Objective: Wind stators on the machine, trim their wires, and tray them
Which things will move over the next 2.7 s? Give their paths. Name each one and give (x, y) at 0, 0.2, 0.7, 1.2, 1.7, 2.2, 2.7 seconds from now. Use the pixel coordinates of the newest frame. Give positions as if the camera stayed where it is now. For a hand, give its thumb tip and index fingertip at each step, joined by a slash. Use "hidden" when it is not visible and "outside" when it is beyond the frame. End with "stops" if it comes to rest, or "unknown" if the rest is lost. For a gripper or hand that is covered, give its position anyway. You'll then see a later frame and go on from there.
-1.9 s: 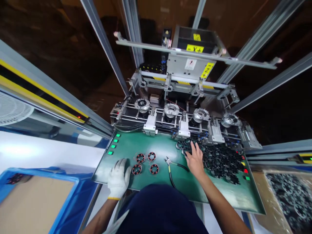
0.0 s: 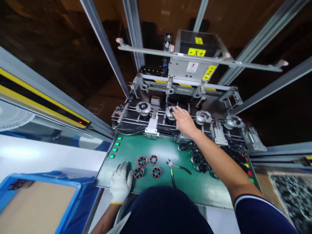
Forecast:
bare black stator core: hidden (197, 161) (203, 168) (196, 156) (205, 113) (205, 114) (203, 116)
right hand: (176, 121)/(169, 115) (162, 163)/(157, 156) (199, 168)/(198, 162) (196, 156)/(194, 157) (204, 117)/(201, 117) (203, 117)/(202, 117) (209, 123)/(201, 119)

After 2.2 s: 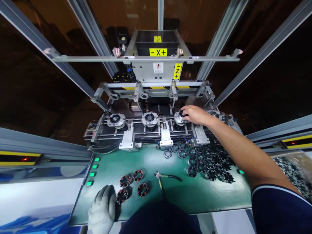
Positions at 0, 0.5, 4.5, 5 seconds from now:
right hand: (183, 118)/(182, 118) (189, 123)/(181, 120) unknown

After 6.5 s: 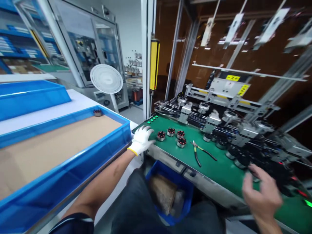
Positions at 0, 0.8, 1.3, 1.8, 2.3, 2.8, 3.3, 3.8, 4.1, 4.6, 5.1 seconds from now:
copper-wound stator: (181, 142) (181, 142) (181, 142) (182, 141) (184, 141) (187, 141) (190, 141) (190, 141) (190, 141) (192, 143) (197, 143)
copper-wound stator: (171, 132) (171, 132) (171, 132) (171, 132) (171, 132) (170, 133) (170, 136) (173, 139) (173, 138) (170, 138) (170, 138)
left hand: (154, 139)/(154, 131) (161, 146)/(162, 147) (162, 140)/(161, 139) (165, 133)/(167, 127) (167, 132)/(168, 130) (168, 131)/(167, 129) (168, 139)/(168, 135) (172, 141)/(170, 140) (171, 143)/(170, 141) (180, 138)/(177, 134) (183, 146)/(179, 141)
right hand: (246, 173)/(248, 163) (161, 136)/(161, 140) (164, 146)/(165, 148) (180, 144)/(180, 143) (177, 143)/(176, 141) (182, 143)/(179, 139) (171, 133)/(170, 135) (171, 141)/(172, 145) (185, 156)/(182, 156) (189, 146)/(188, 145) (178, 138)/(179, 140)

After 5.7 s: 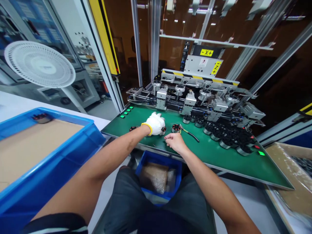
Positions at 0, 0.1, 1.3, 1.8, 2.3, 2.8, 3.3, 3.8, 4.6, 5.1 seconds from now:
copper-wound stator: (176, 129) (176, 129) (176, 130) (191, 156) (171, 177) (153, 172) (152, 173) (126, 157) (122, 159) (126, 163)
green-black wire cutters: (185, 131) (185, 131) (185, 131) (185, 131) (185, 131) (185, 131) (185, 131) (185, 131) (157, 183) (144, 174)
left hand: (163, 133)/(161, 130) (163, 133)/(160, 131) (177, 135)/(175, 131) (185, 151)/(188, 153) (175, 203)/(167, 144) (156, 185)/(147, 147) (152, 182)/(146, 153) (138, 165)/(109, 136) (133, 169)/(104, 139) (136, 175)/(108, 142)
right hand: (163, 138)/(164, 139) (164, 141)/(165, 141) (179, 140)/(180, 142) (201, 159)/(182, 145) (180, 177)/(157, 170) (175, 180)/(169, 183) (166, 179)/(160, 180) (172, 138)/(184, 126) (176, 220)/(167, 193) (164, 224)/(156, 186)

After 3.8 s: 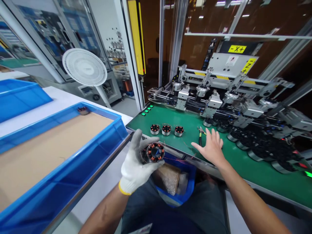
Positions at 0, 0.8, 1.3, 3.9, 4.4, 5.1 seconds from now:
copper-wound stator: (155, 152) (151, 154) (154, 160) (150, 169) (66, 123) (75, 114)
green-black wire cutters: (201, 134) (195, 195) (183, 191) (207, 152) (203, 143) (199, 135)
left hand: (163, 162)/(140, 131) (157, 165)/(136, 132) (160, 171)/(139, 136) (151, 185)/(145, 143) (72, 116)/(62, 115) (111, 102)/(100, 87)
right hand: (192, 140)/(206, 129) (200, 225)/(187, 195) (189, 226)/(178, 186) (211, 175)/(202, 155) unknown

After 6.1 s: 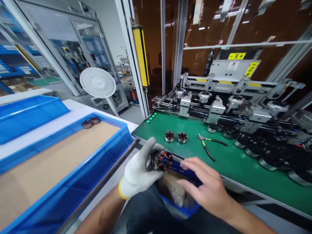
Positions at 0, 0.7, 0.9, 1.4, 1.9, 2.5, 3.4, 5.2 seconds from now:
copper-wound stator: (163, 160) (157, 160) (152, 157) (145, 158) (146, 159) (149, 162) (163, 187) (145, 177)
green-black wire cutters: (205, 142) (205, 142) (205, 142) (207, 143) (185, 198) (184, 199) (175, 173) hidden
left hand: (161, 169)/(153, 139) (163, 172)/(141, 140) (161, 166)/(136, 137) (154, 166)/(128, 139) (154, 166)/(129, 140) (157, 170)/(133, 142) (162, 194)/(169, 157) (145, 194)/(139, 152)
right hand: (181, 176)/(182, 167) (209, 177)/(206, 182) (198, 157)/(201, 151) (207, 148)/(210, 141) outside/(181, 200) (186, 223)/(177, 197) (183, 198)/(167, 167) unknown

